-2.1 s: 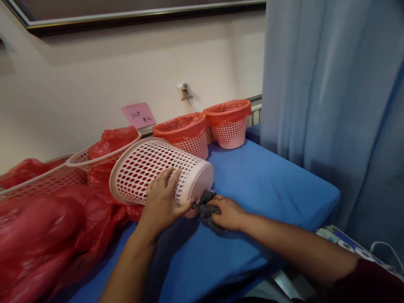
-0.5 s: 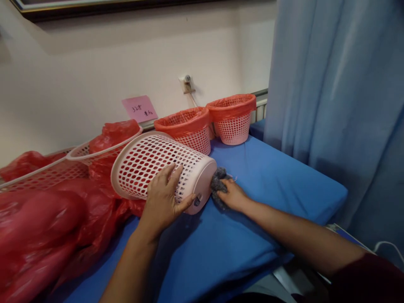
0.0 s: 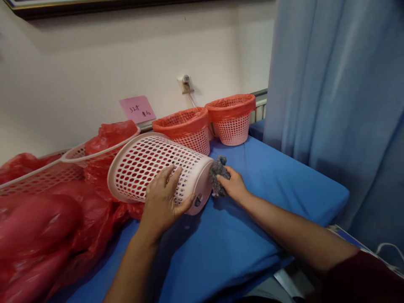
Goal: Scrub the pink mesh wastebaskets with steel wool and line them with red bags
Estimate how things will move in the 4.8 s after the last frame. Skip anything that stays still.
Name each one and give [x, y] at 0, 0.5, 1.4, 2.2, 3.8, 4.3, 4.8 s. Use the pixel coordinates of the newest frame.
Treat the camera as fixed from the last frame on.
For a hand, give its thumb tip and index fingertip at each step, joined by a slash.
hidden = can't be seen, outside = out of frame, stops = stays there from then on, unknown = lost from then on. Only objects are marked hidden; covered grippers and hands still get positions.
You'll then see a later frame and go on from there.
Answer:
gray steel wool scrubber: [218, 175] [218, 176] [206, 182] [215, 177] [215, 167] [214, 167] [215, 161]
left hand: [192, 193]/[183, 170] [189, 193]/[181, 170] [188, 193]/[180, 171] [187, 194]/[180, 172] [195, 180]/[189, 158] stops
right hand: [217, 178]/[216, 172] [217, 180]/[213, 176] [207, 195]/[203, 179] [213, 182]/[213, 173] [213, 170]/[211, 168] [213, 171]/[211, 166] [213, 161]/[212, 158]

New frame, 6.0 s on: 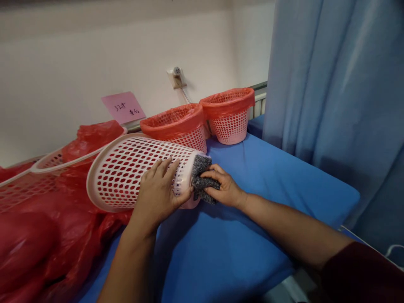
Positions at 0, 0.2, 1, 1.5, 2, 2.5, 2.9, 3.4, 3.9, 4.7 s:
gray steel wool scrubber: [203, 178] [204, 181] [206, 177] [207, 180] [210, 184] [211, 180] [210, 183] [209, 202] [201, 183] [207, 177]
right hand: [205, 187]/[198, 176] [202, 190]/[199, 177] [204, 183]/[203, 172] [207, 186]/[203, 177] [209, 185]/[206, 179] [210, 179]/[207, 173] [208, 184]/[205, 177] [206, 199]/[202, 196] [202, 192]/[195, 180] [206, 182]/[204, 172]

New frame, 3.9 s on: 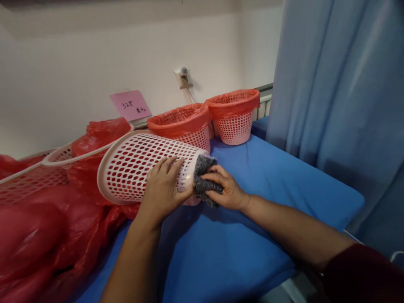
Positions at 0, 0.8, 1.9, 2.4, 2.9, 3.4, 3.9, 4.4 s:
unlined pink mesh wastebasket: [154, 168] [153, 169] [154, 168] [153, 169] [167, 168] [185, 167] [174, 188] [190, 193]
gray steel wool scrubber: [206, 180] [211, 175] [204, 193] [214, 188] [224, 175] [239, 179] [244, 161] [206, 201]
right hand: [207, 190]/[200, 177] [210, 180]/[208, 170] [209, 206]/[200, 197] [215, 190]/[208, 183] [223, 176]/[219, 169] [233, 166]/[230, 163] [245, 159]/[244, 155] [218, 214]/[206, 205]

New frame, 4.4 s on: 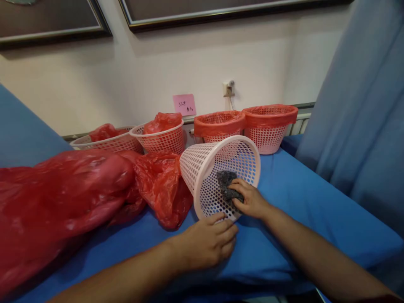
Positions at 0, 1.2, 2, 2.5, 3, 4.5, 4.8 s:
unlined pink mesh wastebasket: [219, 175] [220, 173] [218, 170] [215, 169] [214, 168] stops
gray steel wool scrubber: [229, 186] [215, 203] [239, 179] [237, 178] [235, 179] [237, 175] [218, 193]
left hand: [228, 246]/[231, 243] [211, 213]/[209, 208] [209, 208]/[209, 211] [203, 205]/[203, 205] [205, 205]/[204, 208] [206, 203]/[206, 207] [211, 207]/[212, 207]
right hand: [236, 200]/[228, 189] [227, 222]/[216, 205] [251, 196]/[238, 187] [250, 193]/[237, 186] [248, 193]/[235, 186] [250, 189]/[238, 181] [235, 204]/[223, 194]

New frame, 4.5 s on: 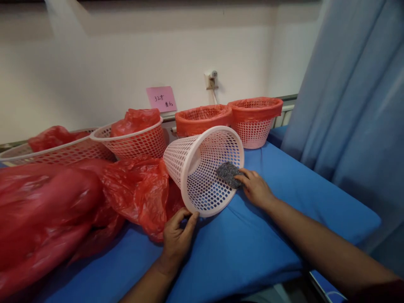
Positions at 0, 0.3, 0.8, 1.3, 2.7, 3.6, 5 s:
gray steel wool scrubber: [230, 175] [211, 198] [211, 201] [212, 199] [214, 197] [224, 183] [233, 171]
left hand: [199, 214]/[200, 217] [205, 217]/[206, 216] [206, 217]/[207, 214] [205, 216]/[206, 214] [209, 217]/[210, 214] [202, 215]/[202, 213] [199, 213]/[202, 214]
right hand: [244, 189]/[231, 182] [231, 208]/[217, 198] [232, 209]/[217, 200] [233, 207]/[219, 198] [235, 207]/[220, 198] [241, 195]/[228, 187] [245, 186]/[235, 175]

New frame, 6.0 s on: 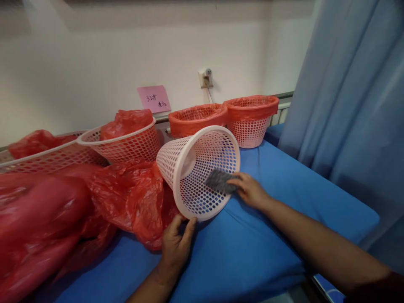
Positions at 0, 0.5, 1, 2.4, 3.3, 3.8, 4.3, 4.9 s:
gray steel wool scrubber: [220, 181] [217, 186] [211, 197] [213, 197] [228, 169] [220, 180] [213, 194] [220, 180]
left hand: [195, 219]/[196, 219] [199, 219]/[201, 217] [199, 218]/[200, 215] [199, 218]/[199, 214] [191, 217]/[191, 217] [199, 219]/[201, 216] [202, 220]/[204, 216] [198, 219]/[199, 215]
right hand: [238, 192]/[225, 184] [234, 196]/[222, 187] [231, 204]/[219, 193] [232, 207]/[219, 198] [241, 185]/[230, 175] [235, 193]/[225, 182] [233, 201]/[220, 190] [237, 192]/[225, 182]

